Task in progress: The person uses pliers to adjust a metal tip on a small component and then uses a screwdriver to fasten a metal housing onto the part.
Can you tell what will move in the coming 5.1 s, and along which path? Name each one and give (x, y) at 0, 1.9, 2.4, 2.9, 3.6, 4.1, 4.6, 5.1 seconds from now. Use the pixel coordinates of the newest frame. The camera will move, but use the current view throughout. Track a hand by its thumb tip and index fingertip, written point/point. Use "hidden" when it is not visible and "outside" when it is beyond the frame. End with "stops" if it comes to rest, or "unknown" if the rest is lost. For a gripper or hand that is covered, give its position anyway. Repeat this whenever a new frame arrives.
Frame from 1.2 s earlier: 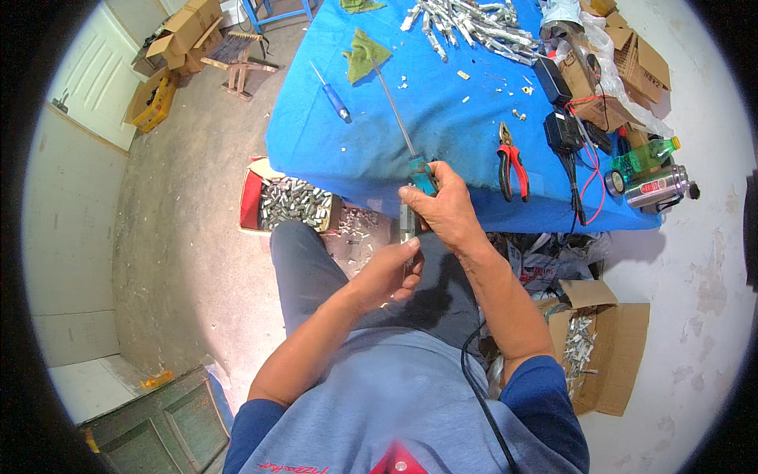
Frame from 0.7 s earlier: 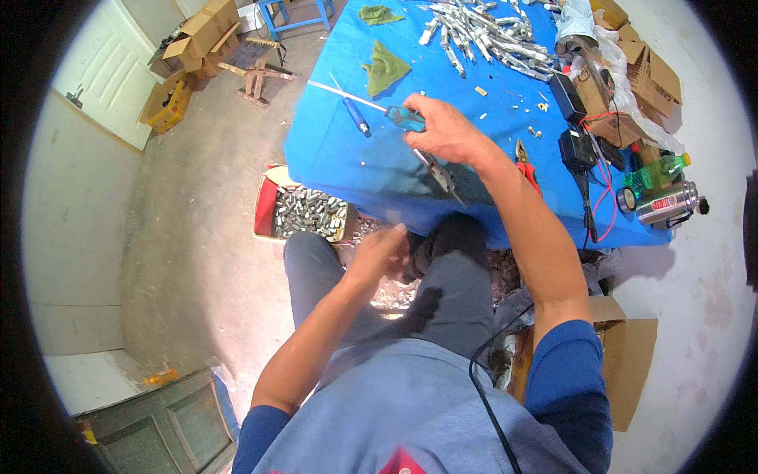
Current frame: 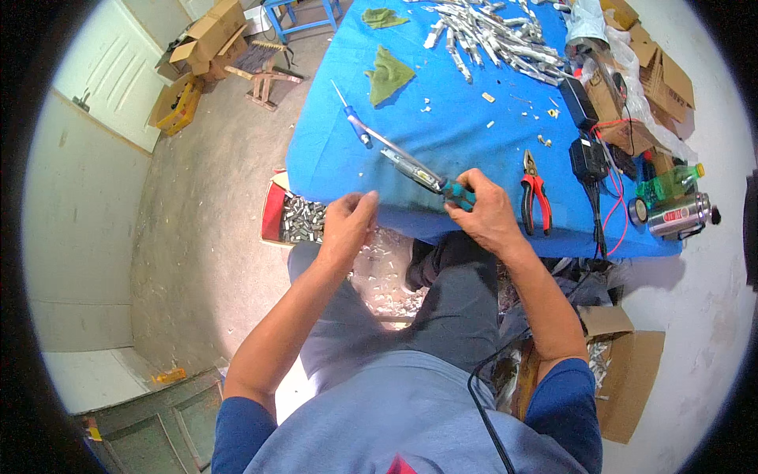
long screwdriver with teal handle: (447, 187) (508, 189) (505, 224) (504, 211) (500, 181) (494, 221) (503, 205) (509, 212)
elongated silver metal component: (415, 172) (423, 162) (426, 161) (424, 158) stops
left hand: (374, 192)/(374, 215) (412, 175)/(396, 168) (415, 175)/(398, 167) stops
right hand: (450, 203)/(461, 185) (518, 202)/(519, 175) (518, 244)/(513, 222) (519, 227)/(510, 205) (517, 191)/(502, 182) (506, 228)/(495, 214) (519, 223)/(508, 203) (521, 225)/(512, 207)

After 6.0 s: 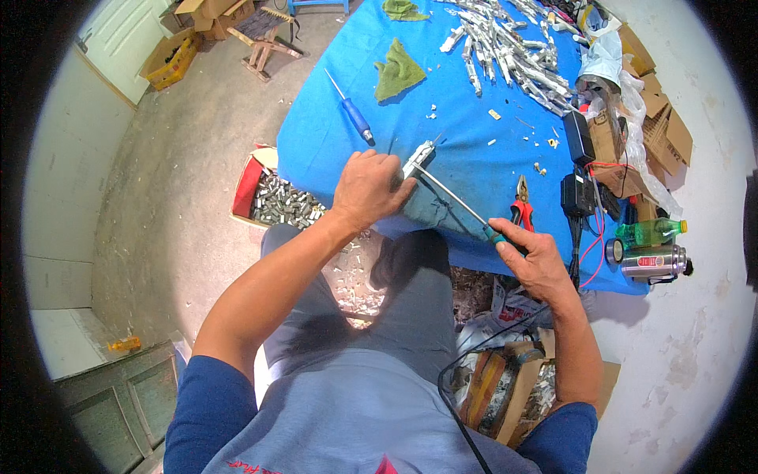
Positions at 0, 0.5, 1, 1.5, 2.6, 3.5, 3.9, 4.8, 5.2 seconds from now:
long screwdriver with teal handle: (490, 229) (483, 227) (488, 227) (490, 223) (458, 140) (445, 153) (458, 164) (446, 139) (459, 123)
elongated silver metal component: (416, 160) (410, 156) (412, 159) (412, 156) (417, 169) (423, 183) (429, 193) (426, 184) (426, 177)
left hand: (412, 183)/(392, 178) (410, 181)/(390, 176) (411, 184)/(389, 178) (410, 183)/(389, 177) (406, 189)/(386, 185) (406, 199)/(392, 187) (406, 209)/(393, 198) (415, 206)/(395, 197) (417, 201)/(394, 196)
right hand: (500, 247)/(495, 223) (492, 247)/(486, 220) (497, 240)/(486, 223) (499, 244)/(493, 219) (460, 169)/(469, 144) (452, 177)/(461, 151) (457, 188)/(469, 162) (448, 162)/(455, 147) (446, 147)/(456, 134)

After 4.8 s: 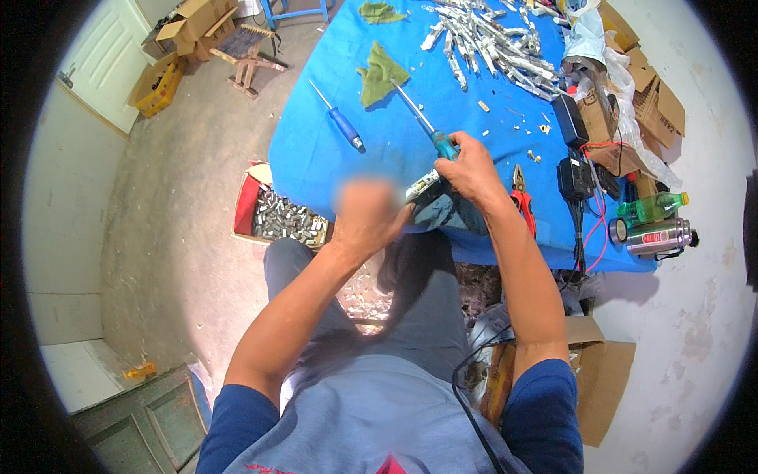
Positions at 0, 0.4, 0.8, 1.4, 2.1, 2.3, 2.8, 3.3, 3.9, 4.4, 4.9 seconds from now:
long screwdriver with teal handle: (437, 137) (447, 120) (419, 142) (399, 144) (446, 146) (442, 141) (439, 160) (443, 150) (433, 138) (434, 139) (498, 254)
elongated silver metal component: (422, 185) (420, 178) (400, 174) (419, 185) (414, 157) (411, 159) (417, 178) (421, 178) (408, 175) (410, 172) (412, 185)
left hand: (412, 209)/(392, 202) (413, 203)/(391, 201) (411, 194)/(387, 200) (399, 181)/(383, 180) (381, 169)/(366, 173) (374, 161)/(363, 170) (401, 168)/(382, 168) (398, 186)/(379, 185) (401, 194)/(377, 189) (406, 192)/(390, 187) (411, 198)/(389, 194)
right hand: (441, 161)/(447, 145) (437, 146)/(446, 132) (403, 169)/(415, 154) (414, 171)/(405, 154) (441, 171)/(455, 154) (445, 166)/(455, 148) (446, 180)/(455, 158) (443, 176)/(447, 155) (432, 163)/(434, 141) (437, 162)/(444, 139) (510, 277)/(506, 250)

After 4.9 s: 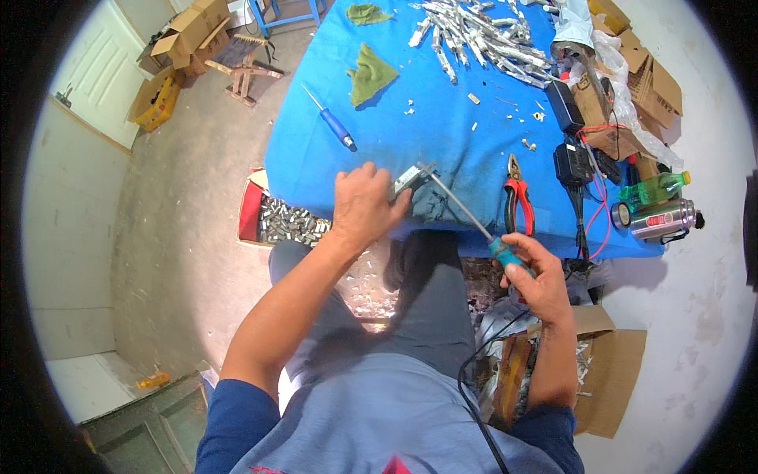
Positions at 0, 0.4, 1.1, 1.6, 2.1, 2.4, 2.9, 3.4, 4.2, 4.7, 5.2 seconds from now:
long screwdriver with teal handle: (495, 244) (486, 257) (482, 249) (485, 230) (488, 237) (488, 240) (485, 234) (488, 230) (494, 226) (498, 216) (487, 221)
right hand: (508, 267)/(503, 240) (502, 276)/(495, 255) (495, 267)/(492, 247) (503, 248)/(495, 229) (506, 252)/(498, 232) (506, 254)/(497, 235) (501, 249)/(490, 234) (504, 241)/(490, 227) (517, 237)/(498, 221) (521, 228)/(501, 208) (507, 230)/(493, 215)

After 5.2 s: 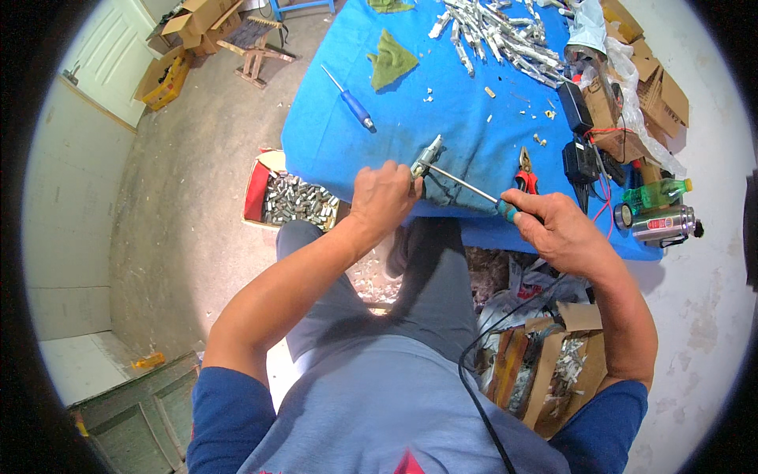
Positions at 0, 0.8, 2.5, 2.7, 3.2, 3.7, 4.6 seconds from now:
long screwdriver with teal handle: (501, 206) (509, 216) (507, 222) (509, 213) (504, 216) (491, 232) (497, 216)
elongated silver metal component: (424, 159) (425, 160) (415, 175) (416, 174) (413, 172) (407, 171) (404, 173)
left hand: (419, 181)/(401, 184) (419, 181)/(399, 184) (425, 193)/(404, 216) (428, 195)/(404, 218) (421, 191)/(397, 214) (416, 190)/(390, 214) (411, 198)/(390, 214)
right hand: (520, 215)/(507, 201) (525, 225)/(512, 210) (523, 237)/(512, 220) (529, 223)/(514, 209) (520, 222)/(506, 210) (504, 238)/(492, 225) (513, 223)/(496, 210)

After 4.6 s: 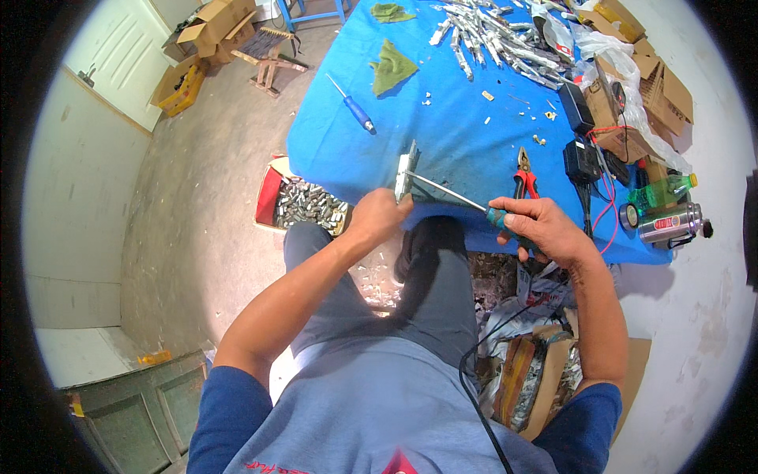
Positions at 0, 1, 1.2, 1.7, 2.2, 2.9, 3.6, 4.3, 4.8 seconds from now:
long screwdriver with teal handle: (491, 213) (482, 228) (480, 231) (479, 225) (477, 230) (468, 242) stops
left hand: (411, 199)/(391, 215) (407, 196)/(398, 213) (405, 195)/(400, 214) (401, 203)/(387, 217) stops
right hand: (507, 220)/(492, 208) (496, 235)/(484, 221) (495, 237)/(483, 225) (489, 236)/(481, 218) (490, 233)/(478, 225) (481, 250)/(471, 237) (477, 249)/(467, 236) (471, 255)/(468, 227) (480, 243)/(469, 232)

